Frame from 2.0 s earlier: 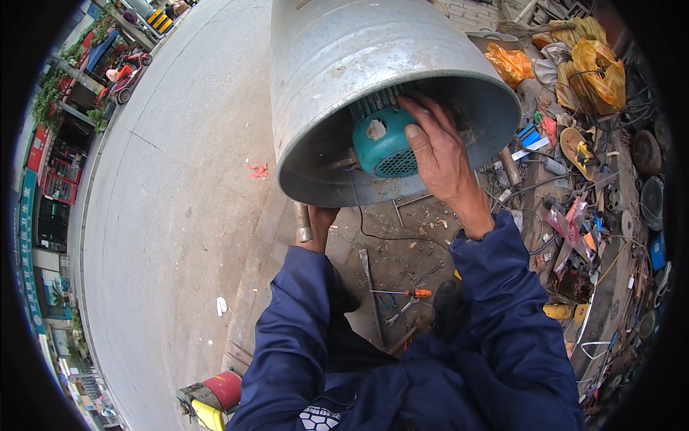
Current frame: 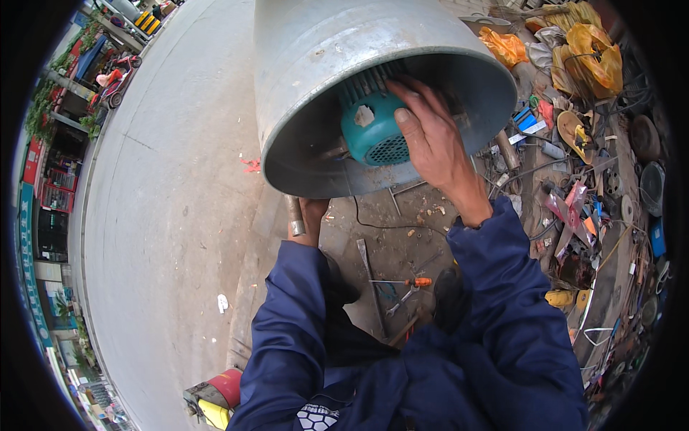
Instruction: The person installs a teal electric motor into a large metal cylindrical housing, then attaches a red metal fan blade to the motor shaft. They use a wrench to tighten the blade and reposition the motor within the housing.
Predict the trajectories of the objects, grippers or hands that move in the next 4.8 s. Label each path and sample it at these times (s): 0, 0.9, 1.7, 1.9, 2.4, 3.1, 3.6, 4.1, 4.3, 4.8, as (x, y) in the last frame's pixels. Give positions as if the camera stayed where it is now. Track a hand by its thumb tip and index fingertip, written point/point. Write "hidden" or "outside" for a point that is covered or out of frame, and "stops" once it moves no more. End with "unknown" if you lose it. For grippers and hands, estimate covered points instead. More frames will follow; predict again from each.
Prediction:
left hand: (308, 165)/(319, 158) (310, 161)/(325, 154) (307, 163)/(321, 155) (307, 165)/(322, 156) (330, 174)/(332, 163) (332, 176)/(331, 164) (333, 176)/(332, 165) (309, 164)/(324, 158) stops

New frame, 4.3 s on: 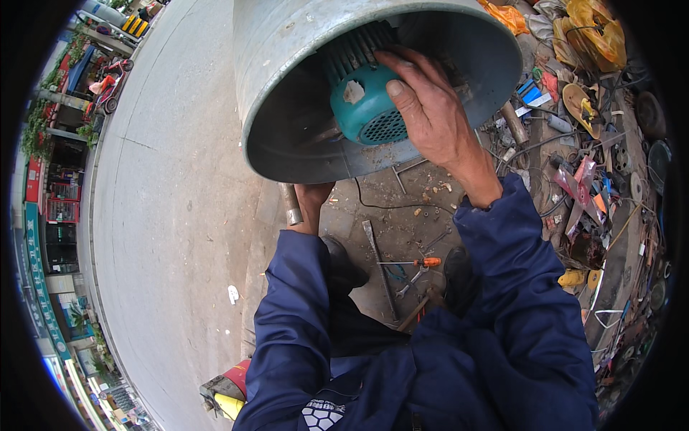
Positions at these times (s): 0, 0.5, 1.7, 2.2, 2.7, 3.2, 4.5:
left hand: (307, 148)/(321, 140) (307, 150)/(320, 142) (309, 150)/(321, 143) (329, 155)/(328, 146) (323, 153)/(327, 146) (319, 152)/(324, 144) (304, 147)/(319, 142)

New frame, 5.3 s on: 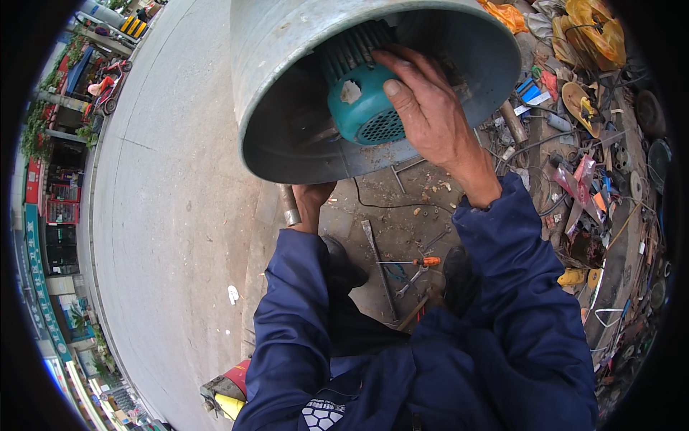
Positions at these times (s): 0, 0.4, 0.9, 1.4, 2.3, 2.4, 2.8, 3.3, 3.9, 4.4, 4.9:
left hand: (308, 149)/(318, 142) (310, 149)/(318, 144) (325, 155)/(322, 146) (328, 158)/(327, 147) stops

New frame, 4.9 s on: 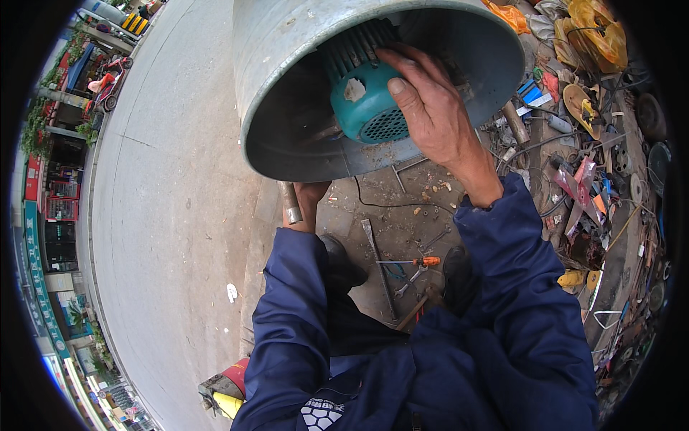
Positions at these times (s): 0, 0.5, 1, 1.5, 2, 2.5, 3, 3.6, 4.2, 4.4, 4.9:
teal electric motor: (366, 89) (366, 89) (365, 89) (365, 89) (365, 89) (366, 90) (365, 96) (377, 104) (381, 103) (380, 105) (374, 104)
left hand: (332, 160)/(327, 147) (331, 160)/(325, 145) (328, 162)/(322, 146) (329, 159)/(323, 146) (326, 159)/(322, 146) (325, 157)/(322, 145) (312, 146)/(322, 139) (318, 142)/(326, 135) (310, 141)/(322, 139) (313, 144)/(326, 142) (313, 165)/(322, 174)
right hand: (391, 82)/(384, 52) (391, 82)/(384, 52) (392, 82)/(383, 52) (392, 81)/(383, 52) (392, 82)/(383, 51) (392, 82)/(383, 53) (396, 82)/(385, 54) (411, 77)/(395, 53) (413, 77)/(398, 53) (413, 78)/(398, 56) (403, 82)/(391, 56)

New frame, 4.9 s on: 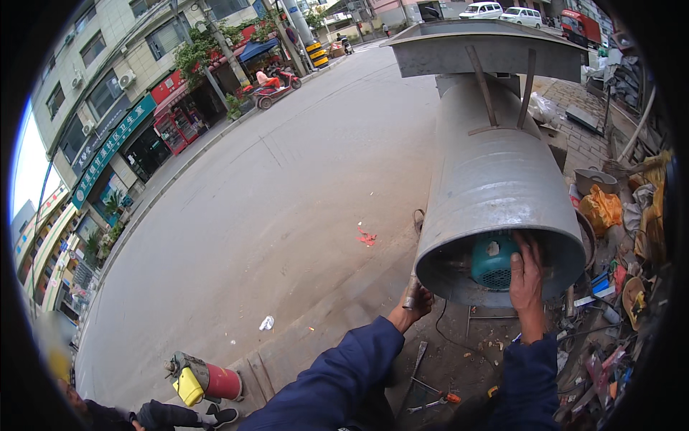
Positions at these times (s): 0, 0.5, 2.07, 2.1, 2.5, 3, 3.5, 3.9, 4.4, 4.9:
teal electric motor: (495, 260) (495, 255) (493, 292) (493, 294) (494, 301) (497, 297) (492, 291) (498, 291) stops
left hand: (420, 278)/(423, 288) (438, 288)/(445, 295) (490, 322)/(473, 273) (489, 326)/(474, 274) (486, 339)/(475, 285) (487, 329)/(476, 279) (491, 326)/(473, 271) (491, 324)/(477, 266) (496, 320)/(482, 265) (497, 321)/(484, 265)
right hand: (517, 253)/(517, 232) (513, 244)/(527, 228) (494, 317)/(516, 275) (493, 319)/(515, 278) (491, 334)/(520, 286) (495, 329)/(521, 280) (491, 325)/(521, 276) (520, 309)/(536, 275) (512, 280)/(518, 276) (511, 281)/(517, 271)

